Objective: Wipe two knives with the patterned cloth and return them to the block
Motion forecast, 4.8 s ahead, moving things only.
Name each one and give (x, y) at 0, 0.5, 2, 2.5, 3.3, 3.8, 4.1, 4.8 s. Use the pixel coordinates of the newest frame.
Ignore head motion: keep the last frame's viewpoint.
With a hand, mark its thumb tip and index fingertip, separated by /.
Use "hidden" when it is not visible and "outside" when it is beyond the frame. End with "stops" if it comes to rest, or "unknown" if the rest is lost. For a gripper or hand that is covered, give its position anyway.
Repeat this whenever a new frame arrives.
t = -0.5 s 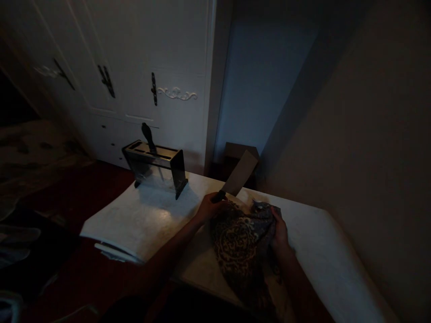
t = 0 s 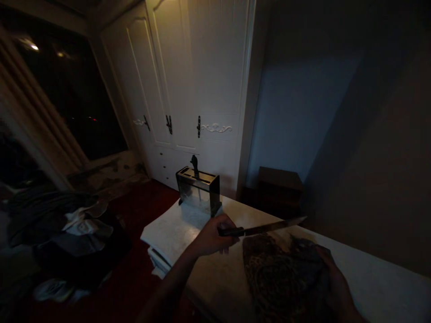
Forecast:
black-handled cleaver: (261, 229) (209, 204) (190, 152) (195, 153) (197, 156) (198, 158) (198, 163) (202, 182)
left hand: (239, 242)/(234, 233) (186, 199)/(181, 186) (194, 117)/(192, 115) (199, 121)/(198, 118) (205, 123)/(205, 121) (206, 125)/(205, 123) (206, 131)/(204, 129) (209, 153)/(205, 150)

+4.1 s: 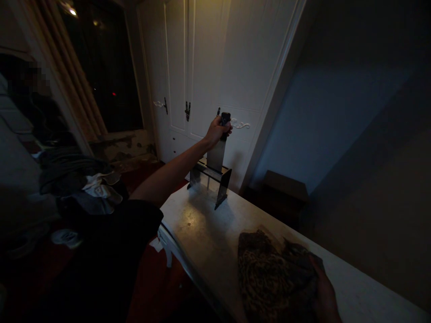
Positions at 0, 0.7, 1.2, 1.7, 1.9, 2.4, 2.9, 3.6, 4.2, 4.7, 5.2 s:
black-handled cleaver: (217, 153) (216, 171) (214, 180) (213, 183) (213, 183) (213, 184) (214, 184) (217, 178) stops
black-handled honing steel: (211, 168) (211, 168) (211, 168) (211, 168) (211, 168) (211, 168) (211, 168) (211, 168) (210, 168) (211, 167) (216, 139)
left hand: (230, 124)/(229, 121) (227, 145)/(225, 141) (225, 153)/(222, 149) (226, 156)/(223, 153) (225, 158)/(223, 154) (226, 158)/(223, 154) (228, 157)/(225, 154) (223, 143)/(221, 137) (213, 153)/(213, 144) (214, 150)/(214, 145) (221, 118)/(221, 111)

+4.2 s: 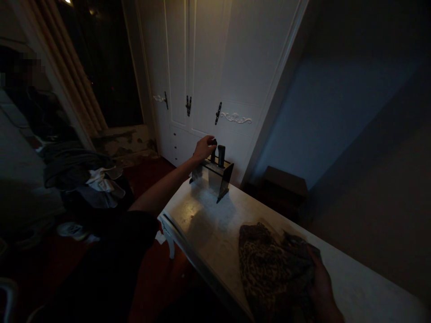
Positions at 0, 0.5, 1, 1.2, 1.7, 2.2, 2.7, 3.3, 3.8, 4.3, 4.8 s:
black-handled honing steel: (212, 162) (213, 162) (218, 133) (222, 116) (249, 126) (303, 184) (301, 218) (309, 246) (305, 248) (307, 252) (291, 237)
patterned cloth: (275, 266) (274, 267) (272, 268) (271, 268) (268, 271) (265, 266) (268, 268) (271, 271) (269, 271) (272, 275) (281, 278)
left hand: (215, 147)/(215, 139) (216, 145)/(216, 139) (224, 112)/(224, 105) (229, 91)/(230, 81) (266, 92)/(266, 77) (310, 158)/(303, 135) (292, 201)/(284, 190) (291, 241)/(288, 235) (291, 246)/(286, 248) (286, 240)/(280, 244) (270, 225)/(274, 225)

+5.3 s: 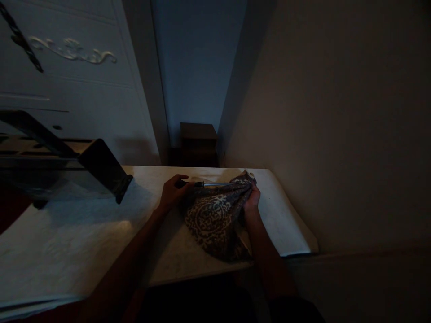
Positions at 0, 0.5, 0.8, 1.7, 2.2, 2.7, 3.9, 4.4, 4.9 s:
black-handled honing steel: (210, 184) (208, 183) (210, 184) (226, 183) (225, 184) (224, 184) (222, 181) (223, 182) (226, 184)
patterned cloth: (217, 218) (214, 217) (216, 218) (214, 222) (214, 224) (213, 225) (210, 226) stops
left hand: (194, 182)/(189, 179) (190, 179)/(185, 179) (193, 184)/(189, 181) (203, 190)/(205, 191) (203, 192)/(202, 187) (199, 191)/(199, 189) (201, 186)/(203, 187) (203, 192)/(203, 187) (201, 192)/(204, 187)
right hand: (249, 178)/(243, 176) (249, 179)/(244, 177) (249, 179)/(243, 175) (225, 183)/(221, 185) (224, 185)/(221, 184) (221, 186)/(219, 184) (223, 183)/(215, 183) (222, 184)/(215, 185) (221, 186)/(216, 188)

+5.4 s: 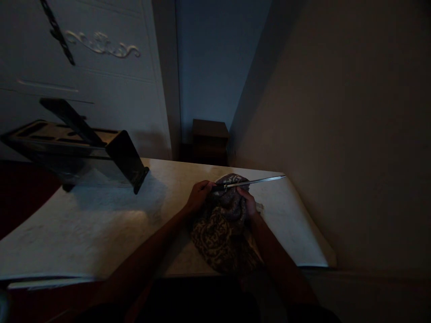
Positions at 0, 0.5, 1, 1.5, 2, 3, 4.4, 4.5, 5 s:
black-handled honing steel: (242, 183) (232, 165) (255, 175) (252, 174) (250, 173) (255, 176) (249, 174) (248, 174) (250, 176)
left hand: (213, 183)/(216, 188) (219, 187)/(218, 185) (221, 203)/(229, 187) (220, 196)/(222, 187) (225, 203)/(229, 199) (225, 202)/(225, 199) (226, 198)/(224, 193) (227, 199)/(223, 193) (225, 195)/(225, 192)

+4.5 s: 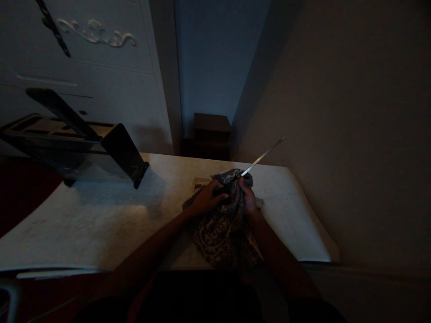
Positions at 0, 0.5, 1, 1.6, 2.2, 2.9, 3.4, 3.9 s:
black-handled honing steel: (249, 169) (252, 171) (250, 170) (247, 172) (247, 172) (243, 176) (222, 174) (197, 171)
left hand: (228, 194)/(224, 188) (226, 190)/(225, 187) (223, 186)/(223, 196) (222, 187)/(223, 185) (221, 183)/(219, 187) (215, 177)/(211, 181) (198, 166)/(195, 170) (172, 153)/(176, 158)
right hand: (240, 178)/(230, 180) (240, 179)/(230, 181) (239, 180)/(228, 185) (234, 182)/(232, 181) (230, 184)/(229, 181) (237, 179)/(232, 180) unknown

